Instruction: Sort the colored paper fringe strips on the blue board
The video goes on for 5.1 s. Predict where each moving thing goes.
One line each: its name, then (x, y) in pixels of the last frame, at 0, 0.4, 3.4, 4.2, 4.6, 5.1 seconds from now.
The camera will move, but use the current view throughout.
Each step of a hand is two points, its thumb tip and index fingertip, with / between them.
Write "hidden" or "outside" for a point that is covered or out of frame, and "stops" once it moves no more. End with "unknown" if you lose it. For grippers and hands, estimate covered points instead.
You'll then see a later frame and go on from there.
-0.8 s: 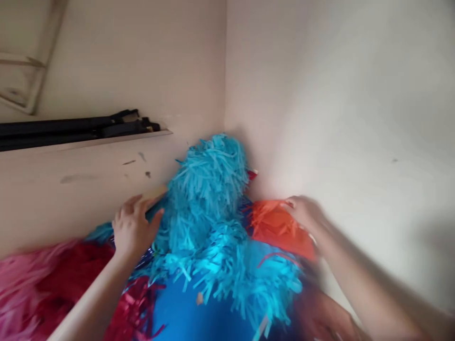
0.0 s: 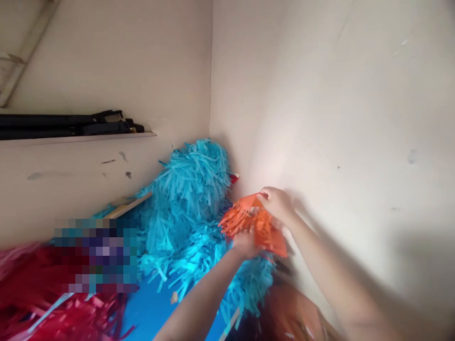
orange paper fringe strip: (249, 214) (248, 227) outside outside stops
left hand: (263, 248)/(254, 225) (269, 250)/(271, 251) outside outside outside outside
right hand: (259, 193)/(260, 198) (230, 194)/(231, 197) outside (188, 317)/(191, 327) (185, 313)/(191, 321) (186, 314)/(192, 322)

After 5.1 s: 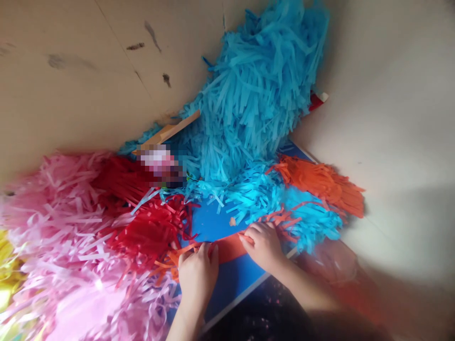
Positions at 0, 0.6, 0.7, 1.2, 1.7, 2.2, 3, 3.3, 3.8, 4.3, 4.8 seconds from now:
orange paper fringe strip: (229, 248) (235, 248) (228, 246) (229, 242) (229, 247) (223, 244) (230, 242) (229, 239) (235, 240) (228, 241) (227, 242)
left hand: (214, 244)/(210, 247) (221, 261)/(227, 254) (221, 267)/(229, 254) (220, 261)/(226, 258) (216, 258)/(223, 255) (217, 257)/(224, 250) (220, 256)/(225, 249) (217, 249)/(222, 248) (215, 250)/(224, 250) (215, 252)/(218, 252) (211, 245)/(211, 251)
right hand: (243, 234)/(249, 241) (249, 240)/(247, 227) (237, 269)/(230, 249) (240, 253)/(239, 258) (186, 184)/(180, 166) (170, 160)/(171, 156) (242, 239)/(246, 244) (242, 236)/(244, 241) (268, 221)/(256, 222) (242, 237)/(244, 241) (239, 232)/(250, 236)

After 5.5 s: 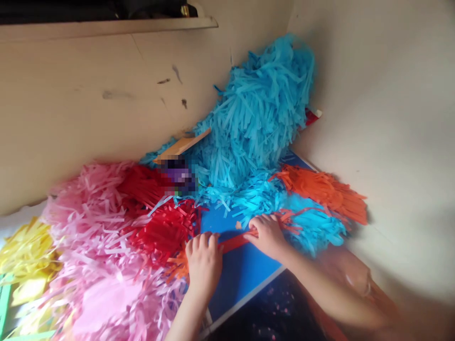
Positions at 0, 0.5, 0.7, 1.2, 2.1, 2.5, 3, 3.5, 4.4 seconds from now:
orange paper fringe strip: (234, 242) (236, 241) (236, 242) (233, 244) (235, 248) (235, 247) (236, 246) (236, 250) (237, 252)
left hand: (219, 243)/(219, 237) (227, 253)/(232, 254) (229, 252)/(231, 250) (227, 252)/(230, 253) (216, 253)/(215, 260) (222, 254)/(227, 253) (231, 250)/(233, 253) (222, 262)/(229, 254) (221, 256)/(222, 262)
right hand: (245, 232)/(251, 229) (247, 240)/(247, 246) (244, 236)/(248, 242) (238, 245)/(241, 249) (250, 236)/(257, 240) (248, 244)/(249, 246) (242, 243)/(244, 245) (249, 242)/(249, 247) (252, 241)/(257, 246)

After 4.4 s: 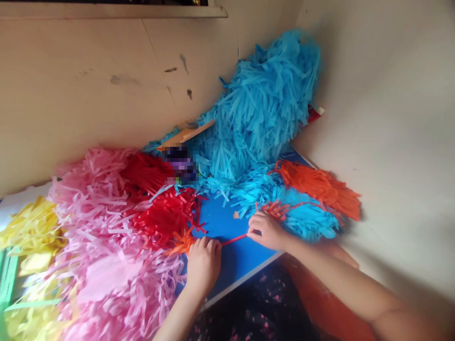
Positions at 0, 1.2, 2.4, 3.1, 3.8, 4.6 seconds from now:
orange paper fringe strip: (234, 240) (228, 255) (174, 305) (186, 315) (199, 321) (200, 331)
left hand: (218, 243)/(219, 248) (223, 251)/(232, 247) (173, 266)/(180, 260) (192, 263)/(197, 266) (206, 259)/(211, 259) (210, 259)/(217, 260)
right hand: (249, 231)/(253, 236) (235, 242)/(232, 249) (214, 199)/(210, 203) (222, 216)/(222, 215) (212, 249)/(216, 253) (216, 247)/(219, 249)

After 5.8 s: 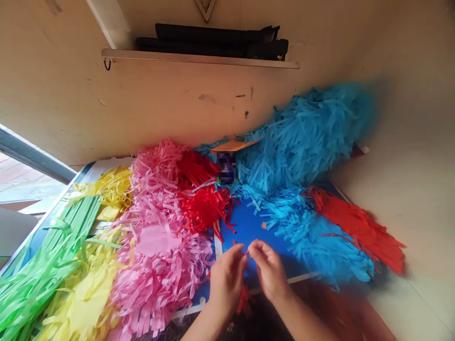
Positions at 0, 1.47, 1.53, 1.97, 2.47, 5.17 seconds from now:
orange paper fringe strip: (242, 292) (238, 308) (241, 270) (228, 257) stops
thin white ribbon: hidden hidden hidden outside outside (322, 309)
left hand: (244, 258)/(247, 249) (251, 265)/(249, 258) (248, 274)/(244, 259) outside outside unknown
right hand: (249, 249)/(248, 251) (258, 244)/(259, 250) (259, 236)/(259, 239) (249, 261)/(247, 255) outside (321, 255)/(308, 249)

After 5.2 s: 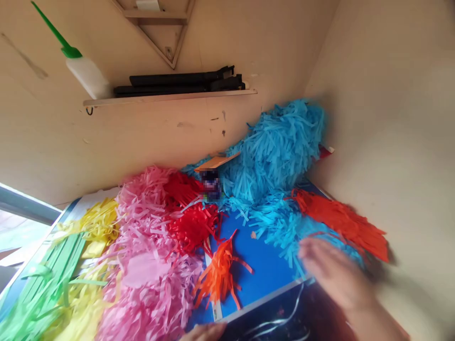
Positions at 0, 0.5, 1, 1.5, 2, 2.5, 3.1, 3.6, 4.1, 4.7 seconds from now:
orange paper fringe strip: (220, 271) (220, 271) (218, 261) (243, 290) (241, 304) (242, 300) (240, 307) (237, 308) (240, 315) (231, 312)
thin white ribbon: (291, 308) (285, 272) (289, 300) (281, 303) (276, 316) (267, 321) (268, 322) (265, 318) (268, 325) (278, 276)
right hand: (295, 255)/(286, 253) (299, 223)/(295, 215) (295, 236)/(294, 238) (263, 252)/(259, 256) (247, 260)/(248, 270) (249, 260)/(246, 265) (247, 272)/(245, 273) (251, 260)/(247, 275) (247, 273)/(239, 269) (271, 254)/(273, 261)

